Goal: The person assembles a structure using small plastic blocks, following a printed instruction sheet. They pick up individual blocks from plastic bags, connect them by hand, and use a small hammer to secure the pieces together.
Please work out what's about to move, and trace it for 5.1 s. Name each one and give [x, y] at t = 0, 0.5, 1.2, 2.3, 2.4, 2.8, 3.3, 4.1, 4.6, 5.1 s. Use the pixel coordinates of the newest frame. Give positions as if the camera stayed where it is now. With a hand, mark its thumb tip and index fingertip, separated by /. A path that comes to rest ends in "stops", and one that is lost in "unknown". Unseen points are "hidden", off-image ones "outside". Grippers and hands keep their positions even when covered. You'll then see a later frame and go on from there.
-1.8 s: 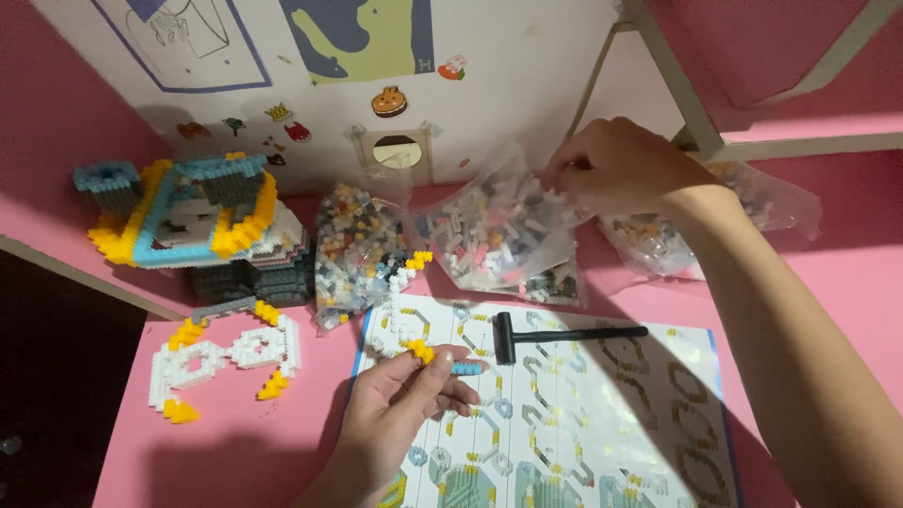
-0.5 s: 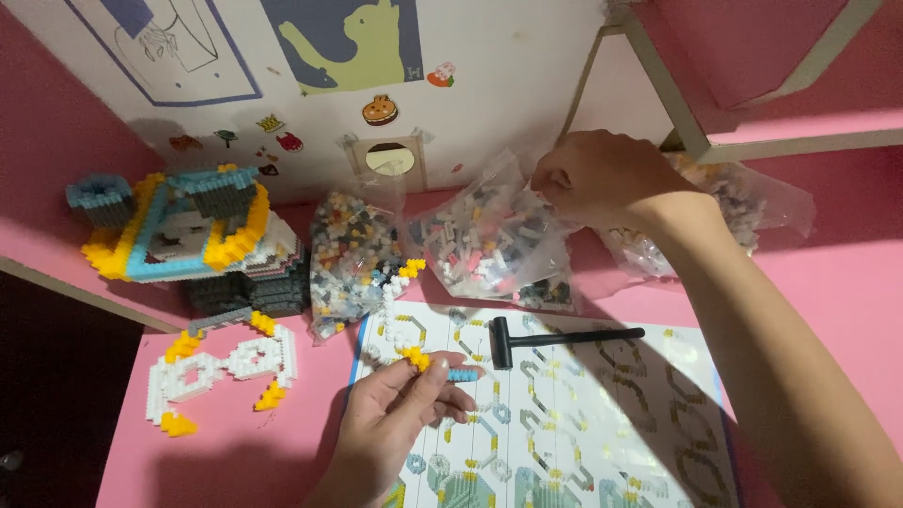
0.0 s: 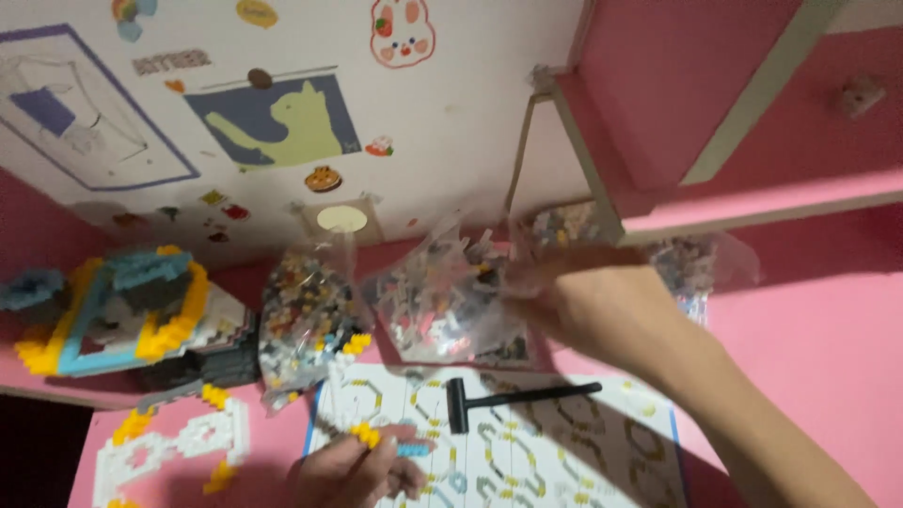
curved white, yellow and blue block assembly: [356, 429] [365, 454] [376, 437] [369, 395] [370, 392] [366, 383] [368, 388] [369, 372] [328, 420] [349, 428]
clear bag of pink, white and grey blocks: [451, 299] [460, 317] [457, 323] [463, 295] [465, 296] [470, 294] [464, 290] [447, 281] stops
left hand: [385, 438]/[405, 433] [398, 465]/[416, 458] [401, 449]/[427, 448] [391, 407]/[419, 393] [386, 402]/[410, 381] [382, 391]/[412, 383] [391, 400]/[419, 393] [388, 388]/[421, 385] [349, 433]/[386, 430] [376, 446]/[401, 432]
right hand: [513, 305]/[510, 291] [536, 394]/[474, 332] [449, 331]/[386, 278] [414, 322]/[367, 286] [414, 323]/[352, 281] [413, 329]/[354, 289] [434, 326]/[406, 301] [467, 284]/[451, 272] [464, 478]/[452, 446] [456, 461]/[441, 441]

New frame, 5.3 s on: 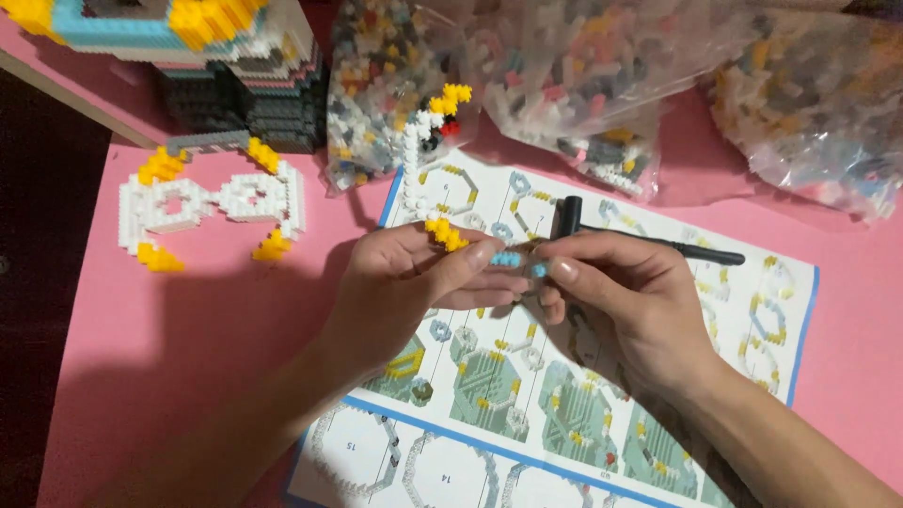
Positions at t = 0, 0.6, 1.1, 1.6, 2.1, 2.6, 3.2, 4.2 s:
small light blue block: [539, 270] [533, 274] [530, 274] [528, 277] [529, 278] [526, 279] [519, 276] [514, 277]
left hand: [477, 250]/[497, 243] [479, 260]/[501, 253] [478, 260]/[502, 255] [478, 263]/[503, 254] [480, 265]/[502, 254] [479, 267]/[501, 256] [477, 265]/[494, 266] [479, 273]/[493, 258]
right hand: [570, 270]/[550, 254] [561, 277]/[550, 268] [556, 279]/[542, 269] [557, 280]/[544, 271] [555, 281]/[541, 273] [551, 282]/[537, 275] [541, 282]/[530, 277] [536, 283]/[526, 277]

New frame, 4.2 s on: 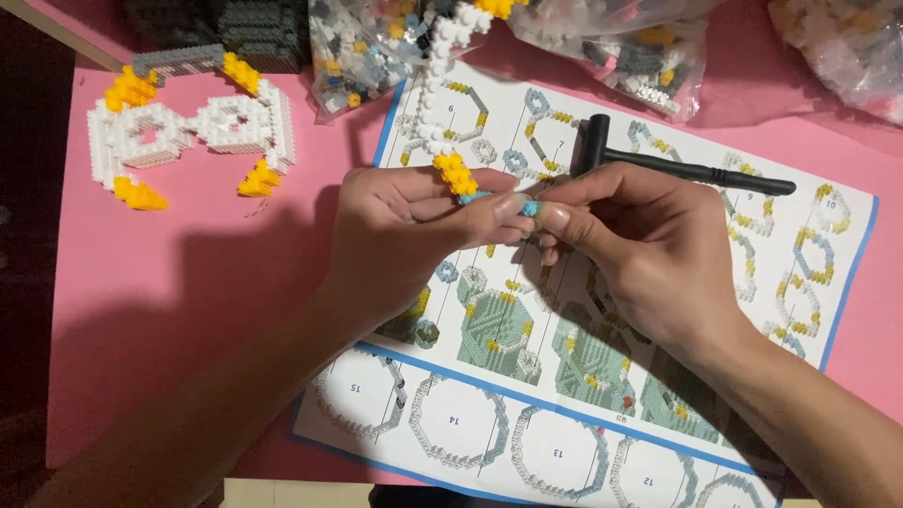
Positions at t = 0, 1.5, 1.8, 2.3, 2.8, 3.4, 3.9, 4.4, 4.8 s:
curved white, yellow and blue block assembly: [451, 168] [452, 175] [451, 169] [520, 285] [519, 300] [517, 295] [516, 299] [518, 294] [521, 291]
small black hammer: [672, 169] [672, 169] [672, 169] [672, 169] [667, 177] [728, 409] [740, 406] [675, 380] [698, 385]
small light blue block: [529, 207] [533, 209] [555, 210] hidden hidden hidden hidden hidden hidden
left hand: [489, 201]/[504, 186] [496, 206]/[510, 191] [503, 202]/[519, 188] [512, 390]/[466, 340] [552, 445]/[558, 309] [546, 437]/[548, 303] stops
right hand: [553, 213]/[542, 207] [558, 214]/[544, 210] [572, 229]/[556, 202] [636, 341]/[632, 303] [766, 238]/[768, 187] [788, 457]/[791, 453] [764, 459]/[783, 459] [750, 460]/[762, 459] [747, 457]/[763, 459]

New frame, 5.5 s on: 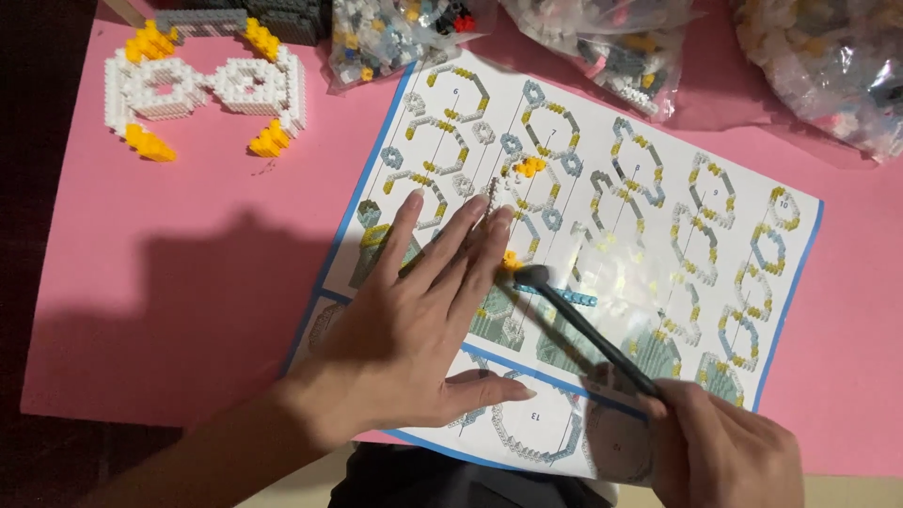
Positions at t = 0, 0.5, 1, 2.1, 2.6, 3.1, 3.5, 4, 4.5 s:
curved white, yellow and blue block assembly: [509, 258] [497, 264] [491, 326] [733, 343] [641, 359] [576, 353] [583, 343] [648, 335] [606, 361]
small black hammer: [581, 326] [729, 240] [678, 171] stops
left hand: [527, 393]/[487, 223] [526, 342]/[529, 288] [552, 381]/[538, 352] [563, 152]/[532, 227] [476, 112]/[474, 222] [423, 120]/[433, 240] [417, 127]/[387, 202] [493, 207]/[492, 234] [522, 249]/[513, 270]
right hand: [658, 400]/[667, 405] [772, 332]/[780, 338] [774, 333]/[807, 317] [756, 229]/[760, 260] [652, 304]/[666, 300] [589, 292]/[592, 287] [593, 272]/[562, 252] [621, 269]/[594, 244] [629, 269]/[622, 255]

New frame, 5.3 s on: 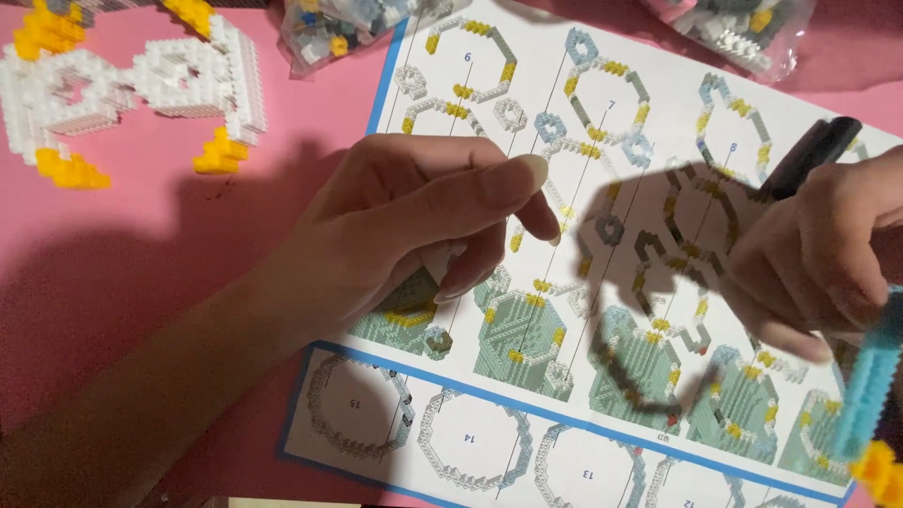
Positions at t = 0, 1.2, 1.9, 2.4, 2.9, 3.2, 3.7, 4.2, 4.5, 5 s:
curved white, yellow and blue block assembly: [872, 454] [510, 225] [472, 197] [439, 197] [421, 176] [422, 180] [427, 179] [440, 185] [441, 191] [445, 182]
left hand: [527, 167]/[534, 239] [561, 275]/[574, 263] [536, 242]/[567, 240] [539, 261]/[564, 245] [527, 236]/[552, 231] [528, 240]/[550, 244] [525, 231]/[550, 246] [529, 246]/[564, 235] [544, 259]/[566, 250] [543, 243]/[576, 247]
right hand: [870, 294]/[858, 314] [678, 234]/[709, 231] [659, 221]/[648, 226] [610, 249]/[602, 255] outside outside outside outside outside outside

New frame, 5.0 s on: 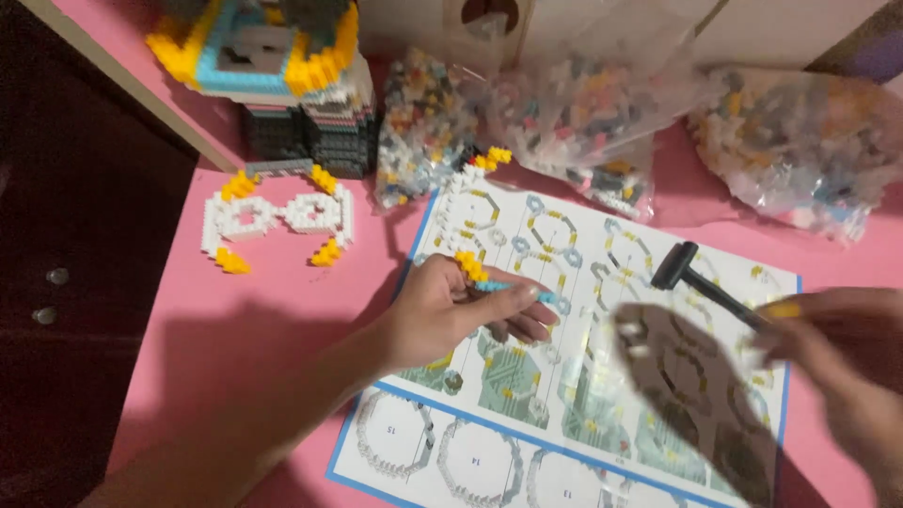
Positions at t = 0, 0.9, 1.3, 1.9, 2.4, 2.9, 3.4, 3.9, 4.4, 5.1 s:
curved white, yellow and blue block assembly: [467, 262] [463, 254] [463, 256] [463, 260] [459, 258] [444, 258] [446, 256] [456, 270] [458, 263] [462, 252]
small yellow block: [785, 309] [559, 293] [550, 299] [544, 307] outside hidden hidden hidden hidden hidden
small yellow block: hidden hidden hidden hidden hidden hidden hidden outside [550, 273] [550, 291]
left hand: [523, 292]/[543, 302] [512, 283]/[532, 288] [511, 285]/[529, 290] [510, 292]/[527, 299] [504, 292]/[521, 303] [495, 287]/[504, 296] [495, 280]/[502, 292] [501, 302]/[519, 306] [511, 290]/[530, 295] [508, 275]/[531, 285]
right hand: [791, 324]/[781, 324] [586, 293]/[567, 287] [579, 297]/[559, 293] [572, 308]/[556, 305] [881, 257]/[874, 238] [865, 170]/[895, 143] [843, 158]/[844, 144] outside [572, 283]/[565, 279] [568, 301]/[558, 285]

